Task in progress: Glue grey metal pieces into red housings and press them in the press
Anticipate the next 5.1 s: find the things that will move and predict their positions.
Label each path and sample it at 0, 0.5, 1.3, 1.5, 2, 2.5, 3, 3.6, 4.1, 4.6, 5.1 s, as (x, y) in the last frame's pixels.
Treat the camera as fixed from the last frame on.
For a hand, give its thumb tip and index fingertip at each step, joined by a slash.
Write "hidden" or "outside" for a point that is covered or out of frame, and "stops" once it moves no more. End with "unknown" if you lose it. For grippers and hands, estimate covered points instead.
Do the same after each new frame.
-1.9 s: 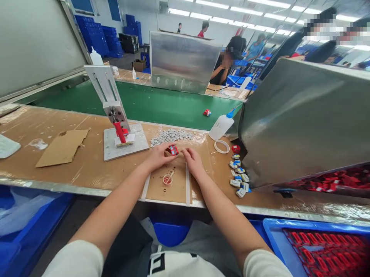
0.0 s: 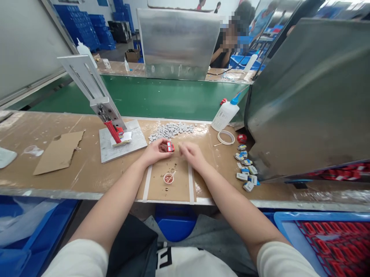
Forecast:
red housing: (168, 146) (166, 145) (178, 138) (174, 138) (171, 142) (172, 143) (172, 139) (172, 141) (172, 141) (174, 140) (175, 143)
small grey metal piece: hidden hidden (184, 127) (186, 130) (180, 140) (178, 142) (175, 140) hidden hidden hidden hidden
left hand: (173, 153)/(170, 144) (174, 151)/(169, 142) (183, 144)/(177, 134) (180, 145)/(173, 133) (178, 149)/(175, 137) (177, 151)/(177, 138) (175, 144)/(177, 137) (174, 145)/(176, 140) (175, 145)/(176, 139) (180, 149)/(175, 137) (180, 151)/(179, 139)
right hand: (178, 144)/(181, 154) (180, 130)/(182, 129) (182, 129)/(180, 128) (181, 130)/(183, 130) (180, 140)/(180, 140) (179, 143)/(178, 143) (178, 141)/(178, 145) (174, 146)/(175, 148) (173, 146)/(174, 147) (177, 165)/(189, 172) (168, 173)/(177, 176)

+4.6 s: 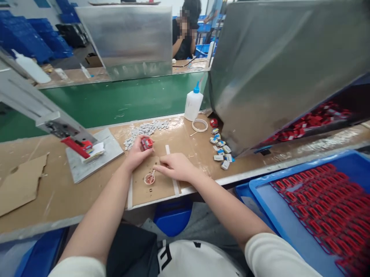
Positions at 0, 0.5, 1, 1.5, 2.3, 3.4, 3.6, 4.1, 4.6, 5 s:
red housing: (147, 143) (148, 147) (150, 151) (152, 153) (153, 153) (151, 149) (151, 149) (149, 149) stops
thin glue stick: (153, 174) (151, 176) (156, 162) (159, 147) (159, 147) (152, 179) stops
blue, yellow and white block: hidden hidden hidden hidden hidden (215, 158) (217, 157) (176, 149) (146, 143) (144, 145)
left hand: (154, 151)/(148, 140) (154, 153)/(152, 141) (155, 157)/(155, 145) (157, 160)/(158, 149) (158, 161)/(158, 149) unknown
right hand: (153, 168)/(166, 171) (147, 178)/(157, 177) (156, 154)/(165, 160) (160, 144)/(167, 150) (161, 142)/(168, 149) (172, 163)/(176, 158) (213, 161)/(212, 158) (182, 147)/(177, 147) (149, 141)/(152, 138) (148, 145)/(149, 142)

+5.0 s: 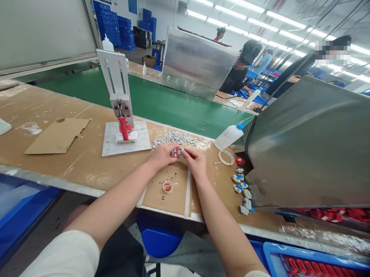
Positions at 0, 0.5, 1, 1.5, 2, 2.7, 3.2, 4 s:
red housing: (176, 152) (173, 146) (110, 154) (101, 145) (104, 131) (116, 130) (127, 132) (125, 131)
blue, yellow and white block: (183, 152) (179, 149) (105, 157) (93, 147) hidden hidden hidden hidden
red press lever: (124, 129) (124, 129) (123, 129) (115, 74) (121, 76) (121, 76) (121, 76) (124, 121)
red housing with block: (128, 129) (128, 129) (128, 129) (128, 129) (128, 129) (128, 188) (178, 125) (160, 118)
left hand: (176, 157)/(181, 149) (178, 153)/(177, 136) (124, 158)/(117, 143) (109, 145)/(106, 135) (111, 133)/(107, 125) (122, 133)/(118, 127) (132, 135)/(129, 128) (129, 134)/(130, 127)
right hand: (182, 152)/(182, 149) (182, 148)/(176, 147) (132, 124)/(131, 137) (122, 86)/(119, 86) (133, 131)/(139, 134) (126, 202)/(130, 186) (171, 118)/(176, 118) (118, 144)/(111, 142)

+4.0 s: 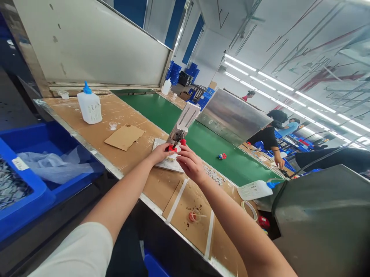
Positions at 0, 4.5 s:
left hand: (175, 152)/(175, 147) (201, 186)/(193, 184)
right hand: (180, 161)/(176, 158) outside

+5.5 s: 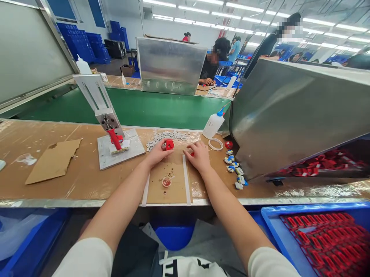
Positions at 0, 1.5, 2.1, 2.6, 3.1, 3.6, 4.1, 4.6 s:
thin glue stick: (169, 180) (185, 157) (183, 151) (185, 154) (171, 177) (168, 184) stops
red housing: (168, 145) (175, 153) (176, 155) (176, 154) (168, 144) (170, 144) (170, 144) (174, 146)
red housing: (193, 153) (194, 161) stops
small grey metal piece: hidden hidden hidden hidden hidden (185, 136) (186, 137) (179, 143)
left hand: (175, 150)/(173, 140) (179, 157)/(179, 150) (180, 161)/(179, 155) (180, 159)/(179, 153) (176, 148)/(171, 139) (176, 150)/(173, 141) (176, 151)/(174, 141) (178, 153)/(177, 142)
right hand: (185, 149)/(188, 150) (190, 153)/(197, 162) (187, 149)/(194, 156) (188, 152)/(196, 159) (171, 173)/(179, 174) (185, 136)/(186, 138) (185, 136)/(187, 139) (180, 143)/(180, 146)

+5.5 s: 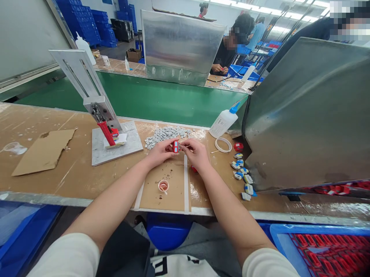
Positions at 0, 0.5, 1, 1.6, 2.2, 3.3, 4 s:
red housing: (175, 146) (172, 143) (174, 144) (173, 146) (174, 146) (172, 143) (169, 139)
left hand: (178, 154)/(180, 140) (174, 147)/(179, 137) (175, 148)/(178, 142) (174, 151)/(179, 141) (175, 150)/(179, 143) (174, 149)/(175, 143) (175, 144)/(174, 136)
right hand: (181, 145)/(180, 148) (178, 146)/(180, 152) (176, 150)/(179, 156) (176, 149)/(180, 155) (178, 150)/(181, 156) (177, 149)/(180, 154) (162, 186)/(172, 187)

